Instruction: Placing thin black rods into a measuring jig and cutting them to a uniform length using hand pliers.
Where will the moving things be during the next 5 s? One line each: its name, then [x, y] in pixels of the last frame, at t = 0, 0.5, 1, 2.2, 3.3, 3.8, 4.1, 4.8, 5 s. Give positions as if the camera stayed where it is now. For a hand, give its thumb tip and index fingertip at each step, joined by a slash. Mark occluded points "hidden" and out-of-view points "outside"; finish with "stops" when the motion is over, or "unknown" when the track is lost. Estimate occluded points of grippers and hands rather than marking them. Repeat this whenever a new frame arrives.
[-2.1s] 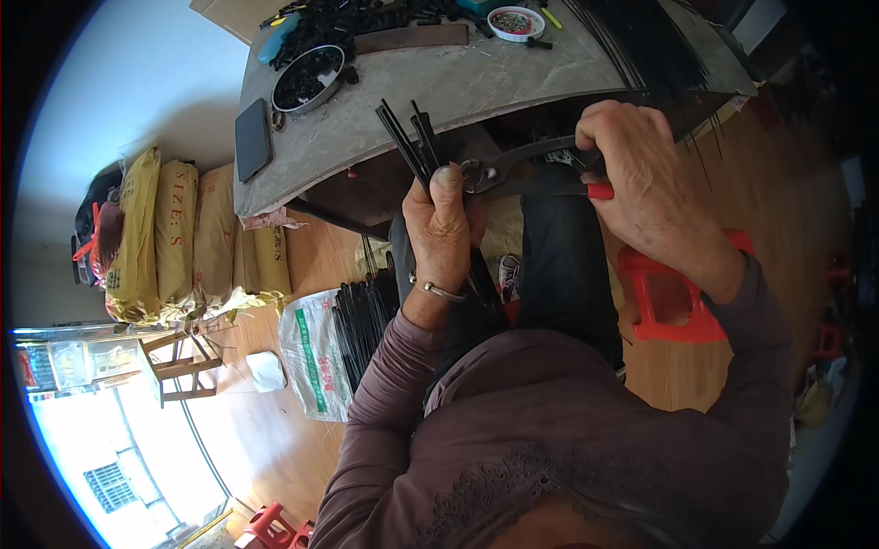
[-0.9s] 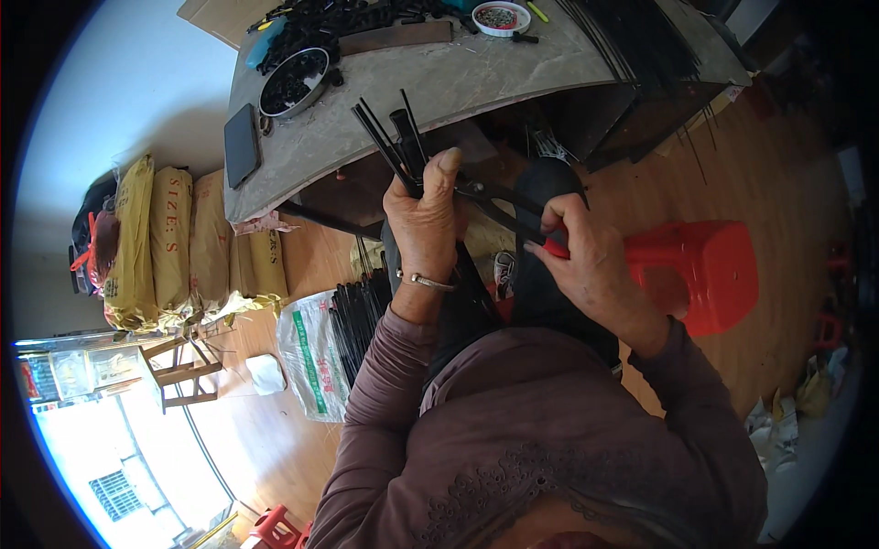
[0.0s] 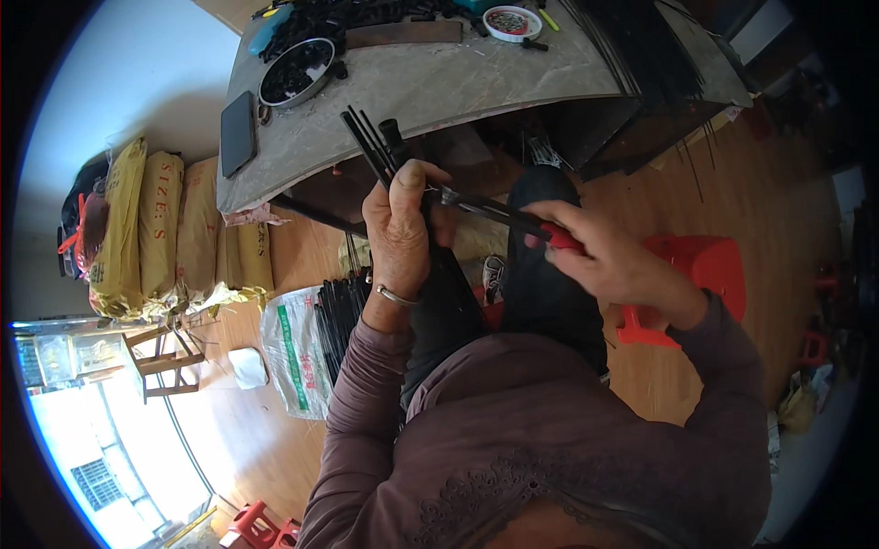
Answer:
red-handled end-cutting pliers: [527, 224] [544, 237] [556, 241] [559, 224] [545, 248] [537, 246] [535, 247] [529, 46] [516, 18]
bundle of thin black rods (umbrella frame): [422, 222] [429, 221] [436, 227] [443, 237] [439, 223] [436, 222] [443, 223] [432, 205] [432, 194]
left hand: [409, 160]/[447, 183] [417, 160]/[456, 180] [427, 166]/[460, 184] [435, 174]/[469, 192] [425, 161]/[465, 186] [418, 152]/[469, 188] [431, 153]/[473, 185] [407, 136]/[449, 151] [409, 134]/[448, 147]
right hand: [547, 240]/[545, 224] [574, 261]/[562, 256] [579, 266]/[574, 238] [578, 259]/[573, 237] [564, 278]/[537, 265] [549, 269]/[519, 264] [524, 264]/[532, 292] [537, 60]/[531, 39] [515, 25]/[518, 14]

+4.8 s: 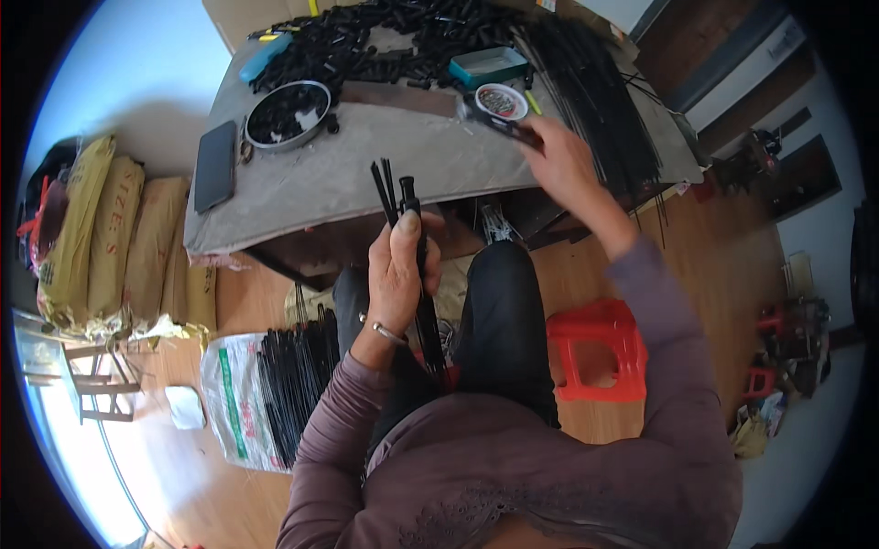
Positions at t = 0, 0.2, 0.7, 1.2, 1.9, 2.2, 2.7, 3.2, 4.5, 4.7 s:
red-handled end-cutting pliers: [519, 132] [506, 96] [513, 93] [479, 224] [450, 227] [442, 239] [453, 258] [452, 251] [505, 345] [506, 350]
bundle of thin black rods (umbrella frame): [419, 281] [418, 270] [412, 269] [422, 294] [431, 320] [419, 323] [411, 317] [409, 316] [418, 313] [418, 314]
left hand: [405, 212]/[438, 229] [405, 209]/[435, 225] [398, 211]/[426, 225] [396, 237]/[435, 236] [412, 256]/[439, 272] [396, 262]/[430, 260] [385, 257]/[420, 240] [384, 255]/[418, 243] [381, 243]/[450, 274] [383, 247]/[447, 280]
right hand: [524, 146]/[522, 125] [504, 104]/[508, 93] [497, 101]/[506, 118] [449, 230]/[452, 257] [429, 224]/[445, 223] [421, 234]/[428, 231] [425, 272]/[416, 280] [425, 263]/[420, 276] [490, 352]/[468, 358] [481, 363]/[477, 375]

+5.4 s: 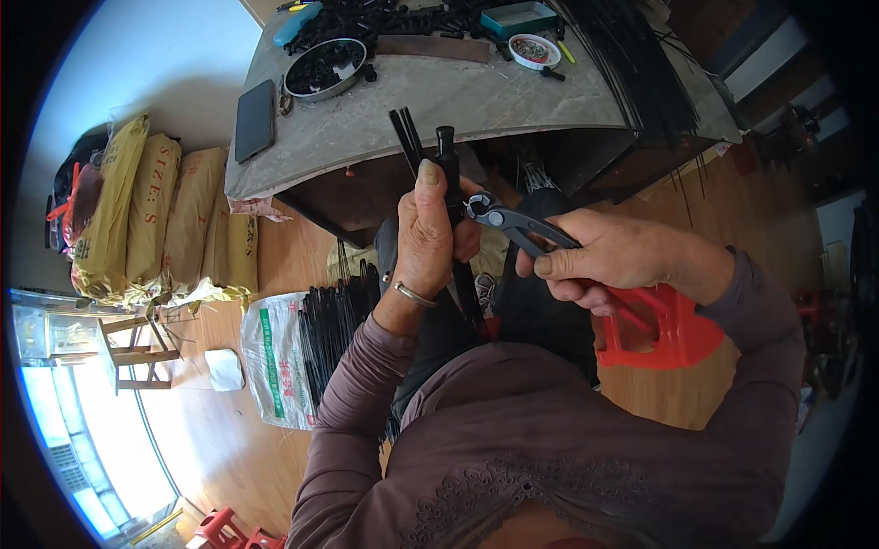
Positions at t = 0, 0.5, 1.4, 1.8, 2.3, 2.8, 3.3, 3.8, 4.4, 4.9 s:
red-handled end-cutting pliers: [552, 250] [498, 142] [498, 95] stops
bundle of thin black rods (umbrella frame): [455, 236] [445, 222] [575, 215] [533, 236] [480, 244] [486, 252] [469, 232] [453, 220] [448, 227] [458, 233]
left hand: [420, 159]/[480, 196] [420, 139]/[443, 155] [408, 211]/[449, 218] [573, 217]/[553, 180] [484, 205]/[482, 187] [480, 212]/[466, 231] [463, 151]/[463, 170] [323, 77]/[312, 78] [415, 164]/[420, 158] [389, 159]/[415, 151]
right hand: [536, 268]/[533, 276] [488, 162]/[509, 137] [619, 197]/[597, 197] [495, 230]/[504, 220] [473, 229]/[480, 214] [478, 241]/[482, 237] [459, 196]/[465, 197] [443, 196]/[445, 194] [434, 203]/[436, 202] [431, 214]/[432, 212]

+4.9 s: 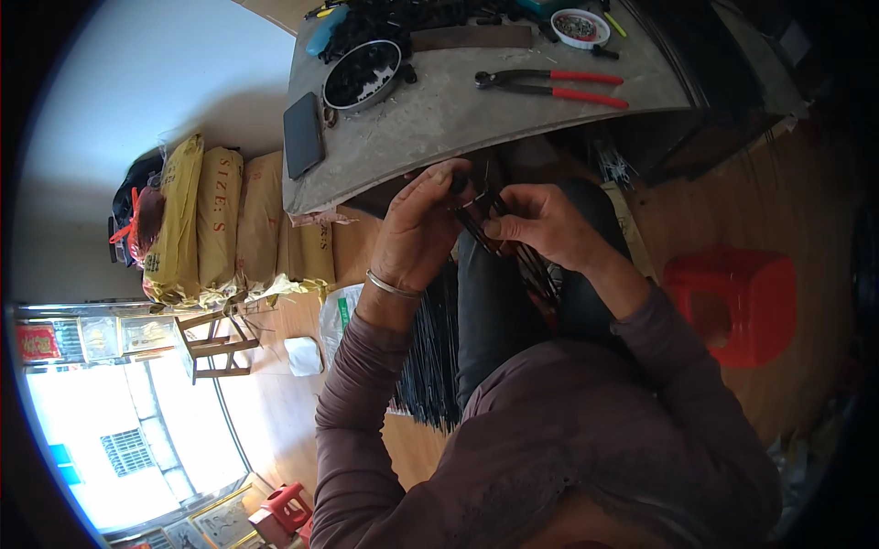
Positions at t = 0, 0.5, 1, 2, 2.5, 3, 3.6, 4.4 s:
bundle of thin black rods (umbrella frame): [516, 250] [513, 251] [513, 244] [510, 247] [518, 248] [518, 247] [535, 256] [509, 248]
small black plastic cap: [460, 185] [465, 186] [462, 182] [458, 188] [466, 183] [466, 185] [489, 190] [453, 194]
left hand: [437, 178]/[464, 165] [441, 179]/[464, 172] [443, 177]/[464, 165] [438, 177]/[458, 171] [456, 189]/[463, 170] [465, 190]/[465, 163] [474, 189]/[503, 166] [478, 199]/[468, 185]
right hand: [489, 229]/[490, 225] [484, 227]/[487, 225] [482, 223]/[486, 222] [478, 226]/[483, 224] [483, 220]/[487, 216] [491, 213]/[493, 214] [501, 228]/[510, 235] [487, 222]/[505, 217]

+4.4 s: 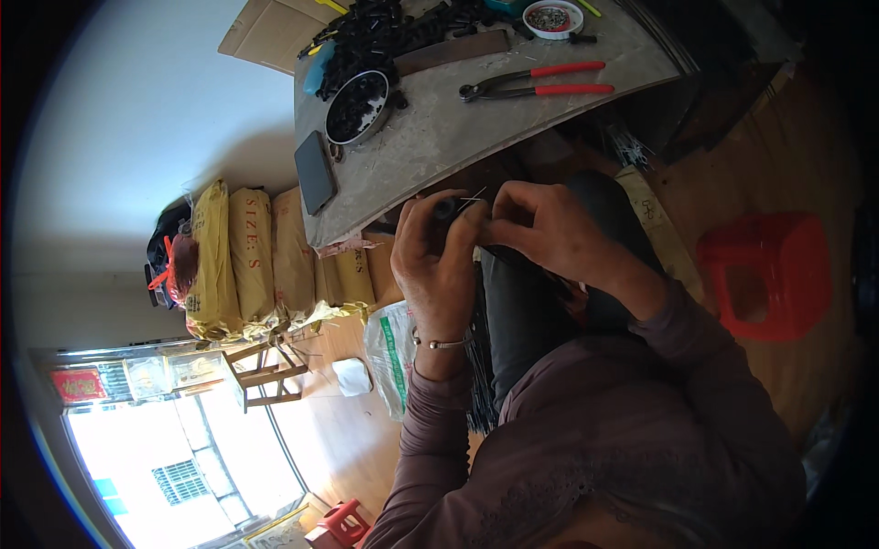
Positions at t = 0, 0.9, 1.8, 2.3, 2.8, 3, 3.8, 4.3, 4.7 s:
red-handled end-cutting pliers: [533, 82] [533, 82] [533, 82] [533, 82] [504, 80] [533, 211] [552, 243] [574, 273] [573, 244]
bundle of thin black rods (umbrella frame): [508, 254] [488, 275] [472, 280] [496, 291] [467, 276] [476, 277] [489, 279] [496, 292] [494, 290]
small black plastic cap: [445, 211] [406, 241] [433, 251] [436, 260] [430, 249] hidden hidden hidden hidden
left hand: [468, 212]/[458, 200] [388, 256]/[440, 249] [383, 255]/[449, 236] [379, 256]/[454, 255] [384, 237]/[460, 229] [393, 227]/[470, 219] [417, 225]/[487, 228] [422, 236]/[495, 244] [429, 237]/[497, 241]
right hand: [485, 232]/[504, 224] [496, 234]/[509, 231] [456, 231]/[470, 231] [508, 103]/[525, 93] [523, 106]/[534, 101] [562, 200]/[555, 175] [580, 248]/[566, 222] [596, 281]/[597, 277] [603, 291]/[590, 254]

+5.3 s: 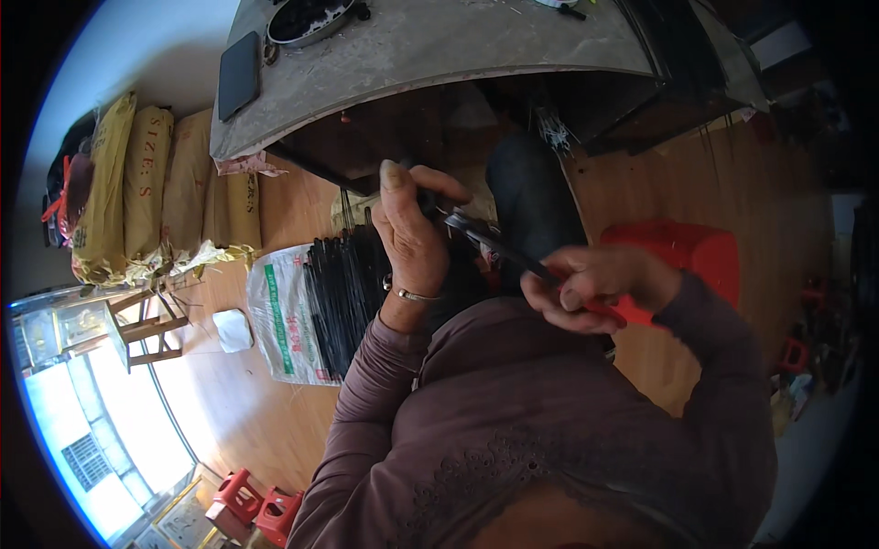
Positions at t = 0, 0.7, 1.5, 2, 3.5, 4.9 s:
red-handled end-cutting pliers: [529, 265] [511, 263] [549, 184] [545, 168] [529, 182] outside
bundle of thin black rods (umbrella frame): [453, 240] [428, 226] [441, 201] [448, 198] [440, 205] [457, 204]
left hand: [389, 163]/[458, 200] [346, 165]/[418, 187] [392, 128]/[443, 162] [405, 129]/[460, 157] [389, 137]/[461, 160] [381, 136]/[440, 164]
right hand: [566, 311]/[557, 323] [526, 309]/[527, 303] [552, 243]/[547, 230] [598, 184]/[600, 168] [569, 229]/[558, 181] outside

